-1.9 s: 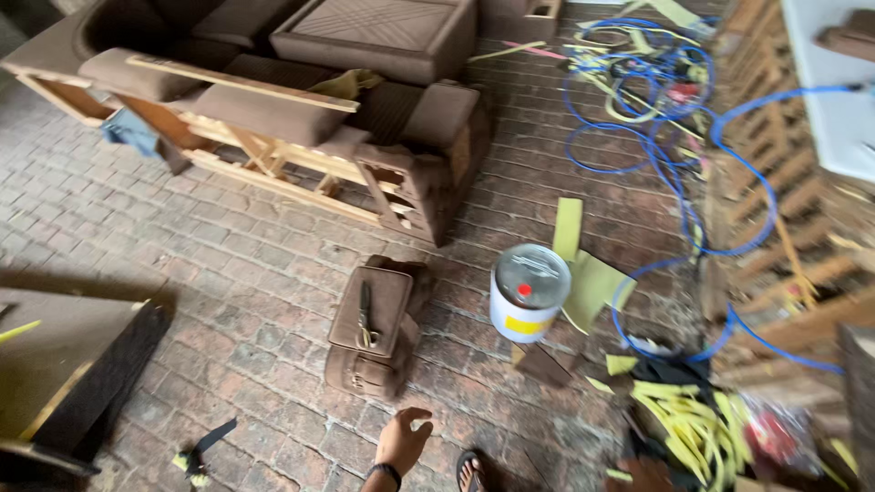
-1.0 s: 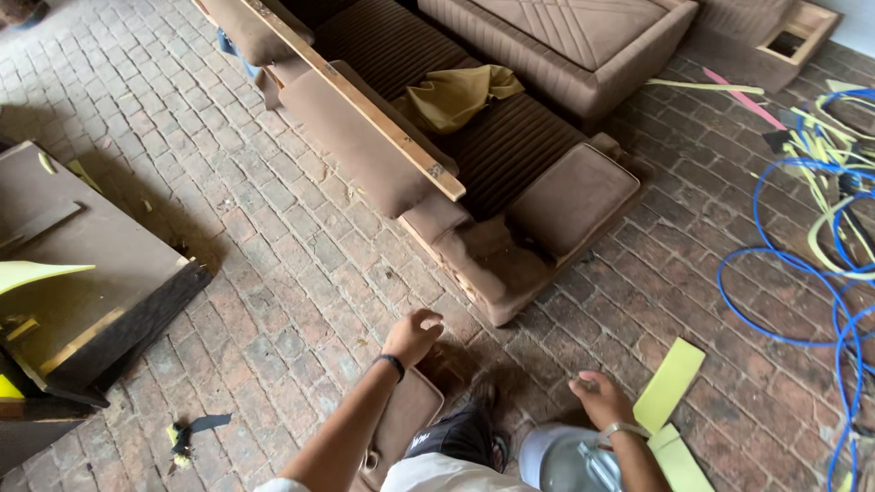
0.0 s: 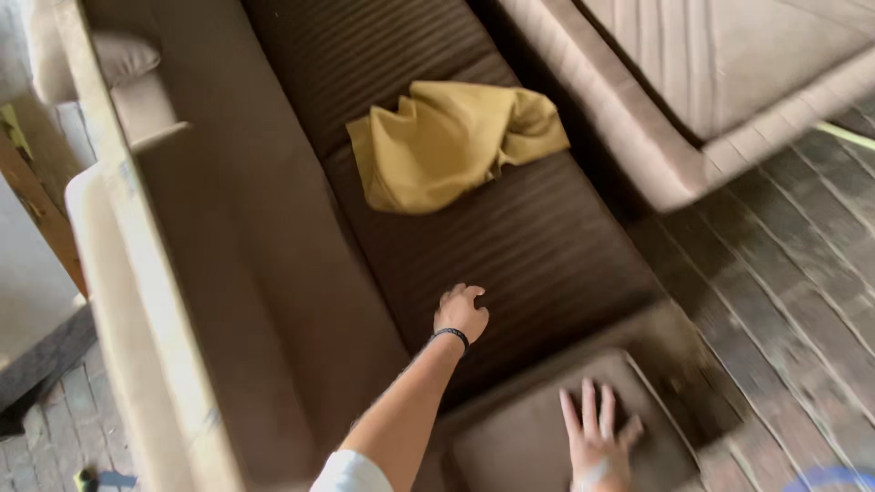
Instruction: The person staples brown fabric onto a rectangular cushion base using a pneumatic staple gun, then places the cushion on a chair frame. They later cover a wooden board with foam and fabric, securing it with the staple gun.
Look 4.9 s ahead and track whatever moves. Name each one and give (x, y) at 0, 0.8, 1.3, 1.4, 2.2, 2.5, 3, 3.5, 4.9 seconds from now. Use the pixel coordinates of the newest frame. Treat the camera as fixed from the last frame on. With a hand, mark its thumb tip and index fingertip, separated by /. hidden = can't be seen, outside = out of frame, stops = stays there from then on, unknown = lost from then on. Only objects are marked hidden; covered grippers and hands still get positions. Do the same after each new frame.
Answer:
brown fabric cover with tan backing: (451, 144) (451, 144) (448, 151) (446, 161) outside outside outside hidden hidden
left hand: (480, 311)/(481, 290) (447, 237)/(446, 227) (447, 242)/(437, 218) (463, 261)/(450, 242) outside outside outside outside unknown
right hand: (580, 476)/(561, 395) (560, 421)/(563, 392) (555, 414)/(564, 387) (564, 418)/(562, 387) (532, 444)/(513, 407) outside outside unknown

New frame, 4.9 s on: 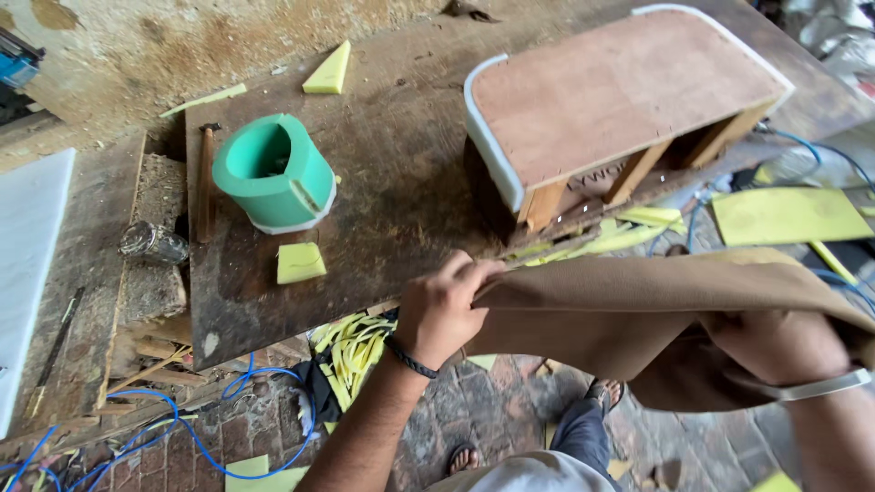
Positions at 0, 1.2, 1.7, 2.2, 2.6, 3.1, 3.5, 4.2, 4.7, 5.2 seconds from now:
brown fabric cover with tan backing: (656, 321) (612, 119) (683, 55) (628, 98) (619, 111) (602, 140) (602, 127) (616, 114) (642, 92) (608, 116)
left hand: (483, 299)/(498, 268) (476, 143)/(450, 144) (514, 53)/(510, 38) (477, 75)/(462, 72) (466, 81)/(460, 80) (436, 125)/(447, 131) (430, 113)/(435, 105) (475, 64)/(476, 52) outside (671, 21)/(642, 5)
right hand: (702, 308)/(699, 280) (660, 45)/(657, 36) outside (682, 12)/(686, 2) (672, 21)/(683, 14) (670, 25)/(667, 28) (674, 11)/(670, 10) (680, 22)/(671, 28) (670, 24)/(659, 37) (654, 56)/(644, 61)

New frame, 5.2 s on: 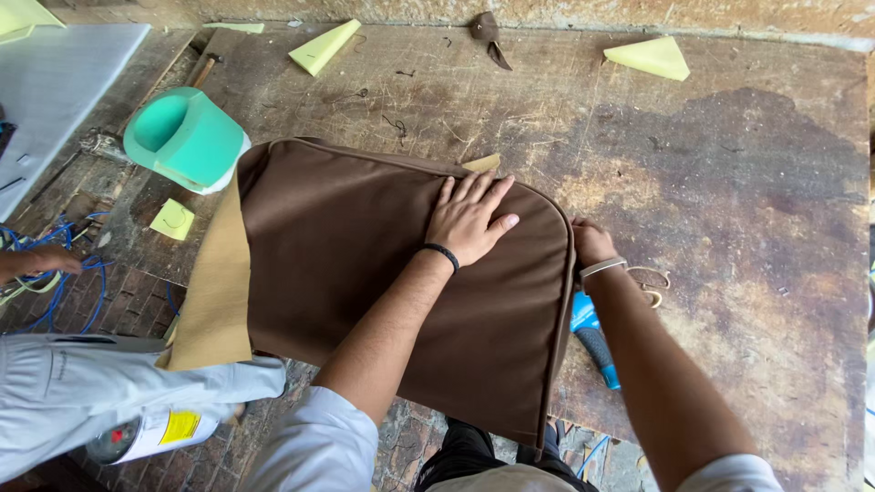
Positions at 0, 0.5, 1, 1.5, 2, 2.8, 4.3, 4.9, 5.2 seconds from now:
brown fabric cover with tan backing: (396, 273) (397, 274) (387, 277) (403, 278) (401, 270) (323, 251) (404, 273) (341, 249) (314, 256)
left hand: (514, 217)/(506, 175) (516, 227)/(509, 179) (474, 290)/(467, 240) (375, 366)/(389, 342) (290, 163)/(270, 158) (285, 183)/(276, 163) (312, 198)/(322, 207) (234, 262)/(254, 262) (205, 284)/(225, 271)
right hand: (568, 227)/(558, 223) (567, 310)/(553, 310) (609, 276)/(621, 256) (346, 248)/(364, 194) (324, 254)/(320, 203) (319, 162)/(310, 130) (316, 125)/(327, 126) (219, 254)/(225, 224) (215, 258)/(223, 225)

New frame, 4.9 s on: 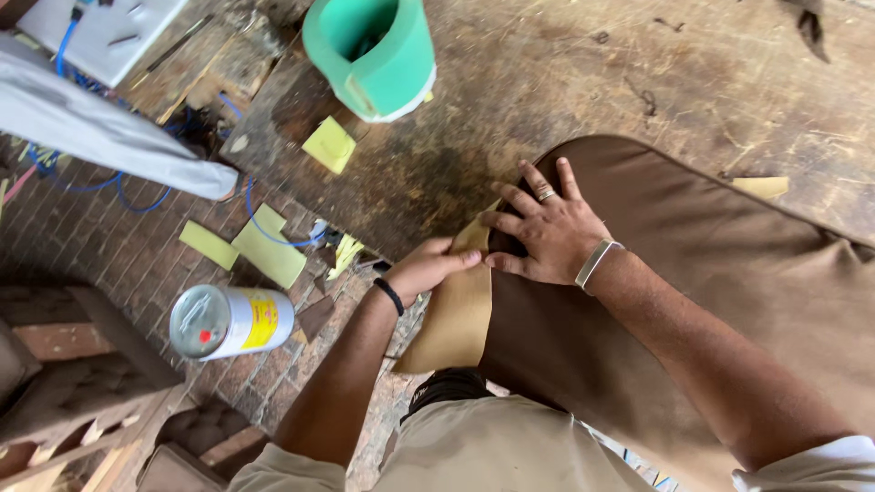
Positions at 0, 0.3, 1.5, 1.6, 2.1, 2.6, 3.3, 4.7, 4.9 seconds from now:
brown fabric cover with tan backing: (663, 301) (638, 307) (712, 380) (707, 373) (725, 379) (698, 363) (764, 383) (727, 399) (724, 399)
left hand: (467, 253)/(475, 252) (432, 275)/(450, 259) outside outside outside outside outside outside outside
right hand: (493, 260)/(489, 213) (483, 263)/(486, 213) outside outside outside outside outside/(844, 362) (812, 390)/(793, 394) (799, 390)/(789, 398)

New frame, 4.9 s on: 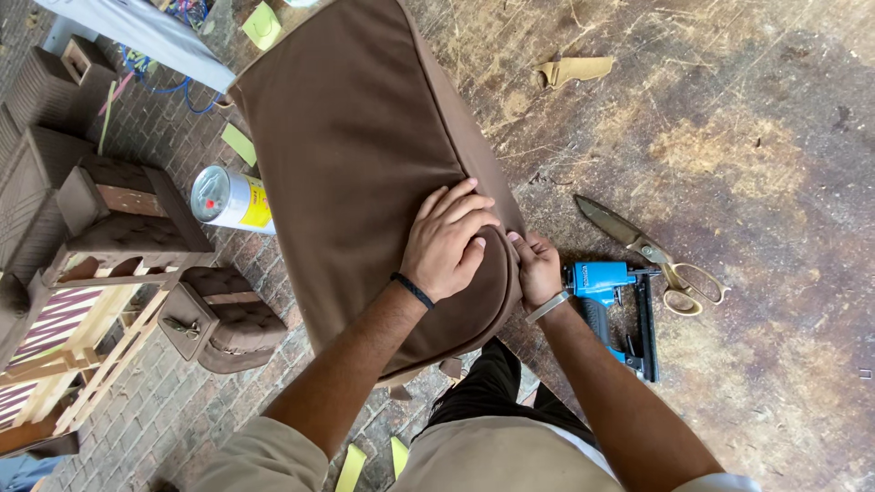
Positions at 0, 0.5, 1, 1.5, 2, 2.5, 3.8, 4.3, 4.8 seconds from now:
brown fabric cover with tan backing: (372, 191) (374, 190) (377, 192) (389, 193) (393, 194) (394, 187) (344, 205) (341, 184) (346, 140)
blue pneumatic staple gun: (610, 307) (610, 307) (610, 307) (610, 307) (619, 281) (561, 247) (578, 314) stops
left hand: (478, 238)/(491, 223) (482, 248)/(489, 226) (490, 232)/(488, 227) (501, 224)/(486, 228) (504, 218)/(484, 224) (503, 221)/(487, 225) (484, 202)/(484, 220) (420, 269)/(437, 218) (432, 283)/(458, 228)
right hand: (512, 233)/(505, 241) (509, 239)/(509, 245) (504, 256)/(493, 243) (537, 286)/(534, 273) (588, 301)/(639, 281) (552, 265)/(544, 263) (534, 324)/(563, 288) (472, 282)/(517, 242) (410, 320)/(473, 263)

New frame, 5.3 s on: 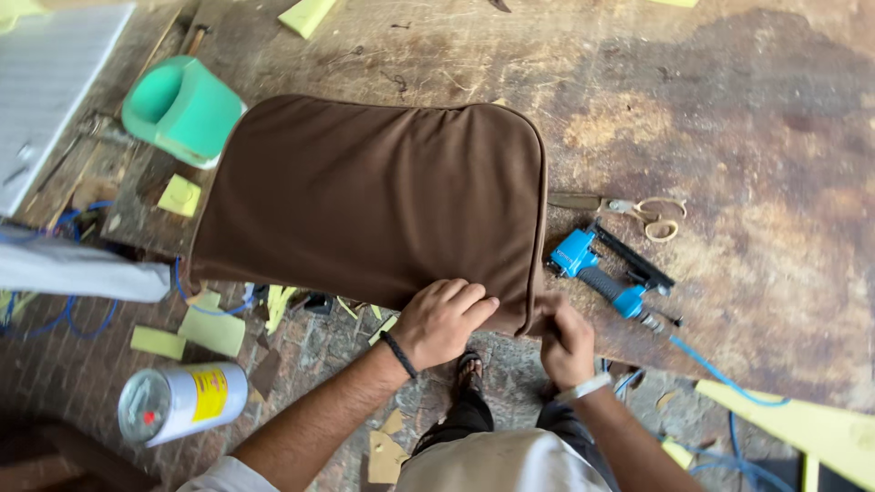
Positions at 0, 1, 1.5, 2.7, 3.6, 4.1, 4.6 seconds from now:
brown fabric cover with tan backing: (376, 205) (382, 203) (385, 186) (390, 185) (397, 182) stops
blue pneumatic staple gun: (604, 269) (604, 269) (604, 269) (604, 269) (590, 330) (543, 313) (510, 310)
left hand: (474, 314)/(492, 299) (478, 314)/(477, 306) (510, 248)/(505, 248) (533, 263)/(572, 223) (524, 269)/(572, 223) (503, 252)/(567, 217) (469, 247)/(531, 216)
right hand: (552, 332)/(533, 307) (504, 324)/(523, 328) (527, 254)/(553, 263) (535, 261)/(550, 274) (559, 347)/(576, 326) (514, 328)/(525, 310) (486, 326)/(491, 325)

